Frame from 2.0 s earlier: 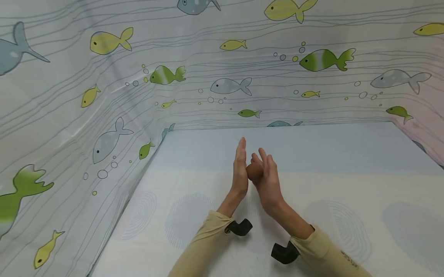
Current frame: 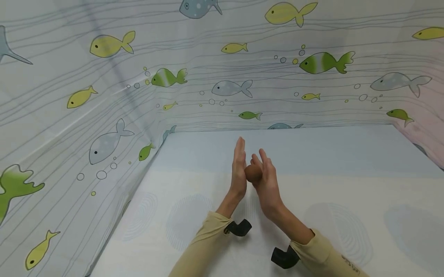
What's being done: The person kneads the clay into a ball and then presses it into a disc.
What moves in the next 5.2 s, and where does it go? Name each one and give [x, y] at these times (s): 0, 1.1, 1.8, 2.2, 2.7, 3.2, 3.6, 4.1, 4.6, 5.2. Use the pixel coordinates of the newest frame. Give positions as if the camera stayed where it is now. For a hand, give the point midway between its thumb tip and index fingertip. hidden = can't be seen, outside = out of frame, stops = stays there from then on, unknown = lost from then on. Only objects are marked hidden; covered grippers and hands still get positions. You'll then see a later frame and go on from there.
brown clay ball: [253, 173] [269, 173] [250, 173] [260, 173] [275, 172] [266, 174] [253, 174] [258, 172] [278, 171] [264, 176]
left hand: [238, 145] [257, 149] [232, 142] [245, 148] [263, 153] [255, 148] [238, 141] [246, 145] [268, 155] [252, 151]
right hand: [261, 154] [279, 148] [256, 158] [269, 149] [291, 142] [275, 149] [260, 157] [266, 150] [292, 139] [269, 152]

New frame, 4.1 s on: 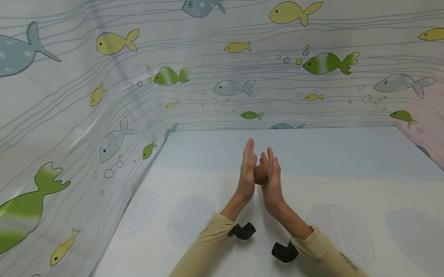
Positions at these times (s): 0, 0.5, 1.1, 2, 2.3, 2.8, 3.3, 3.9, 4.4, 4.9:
brown clay ball: [261, 175] [281, 174] [266, 179] [261, 176] [275, 178] [284, 178] [262, 176] [262, 178] [262, 181] [269, 183]
left hand: [249, 147] [271, 158] [255, 154] [249, 150] [266, 157] [273, 161] [250, 150] [254, 149] [256, 150] [256, 157]
right hand: [269, 153] [295, 142] [272, 154] [267, 154] [282, 147] [290, 142] [263, 154] [257, 174] [255, 181] [265, 184]

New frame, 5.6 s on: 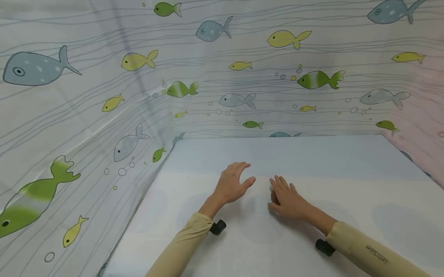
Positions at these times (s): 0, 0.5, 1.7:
left hand: [248, 172] [243, 174] [237, 163]
right hand: [266, 191] [252, 195] [259, 193]

